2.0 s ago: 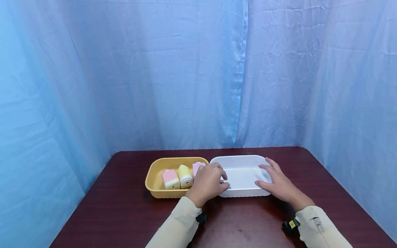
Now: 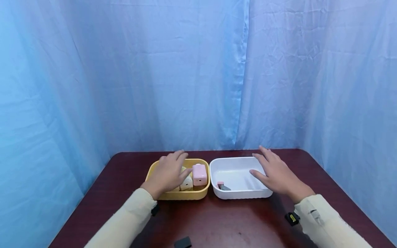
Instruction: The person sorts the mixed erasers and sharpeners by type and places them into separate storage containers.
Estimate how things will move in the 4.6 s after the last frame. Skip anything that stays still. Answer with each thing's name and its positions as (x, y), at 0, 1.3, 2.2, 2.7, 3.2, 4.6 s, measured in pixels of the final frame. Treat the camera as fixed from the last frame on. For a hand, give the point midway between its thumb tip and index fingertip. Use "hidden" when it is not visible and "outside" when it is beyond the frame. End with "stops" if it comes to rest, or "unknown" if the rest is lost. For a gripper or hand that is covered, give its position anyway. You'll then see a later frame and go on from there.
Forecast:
black rectangular eraser: (183, 242) (183, 242) (183, 242) (183, 242) (184, 242) (204, 191)
left hand: (194, 161) (173, 156) (175, 168) (187, 231) (186, 237) (208, 192)

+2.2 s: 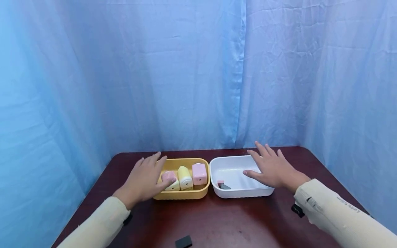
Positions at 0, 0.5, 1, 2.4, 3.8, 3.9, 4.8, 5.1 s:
black rectangular eraser: (184, 242) (184, 242) (184, 241) (203, 190) (221, 175) (222, 176) (225, 180) (225, 181)
left hand: (174, 168) (187, 231) (187, 236) (208, 191) (224, 176) (224, 177) (227, 181) (227, 181)
right hand: (248, 160) (253, 166) (254, 166) (259, 171) stops

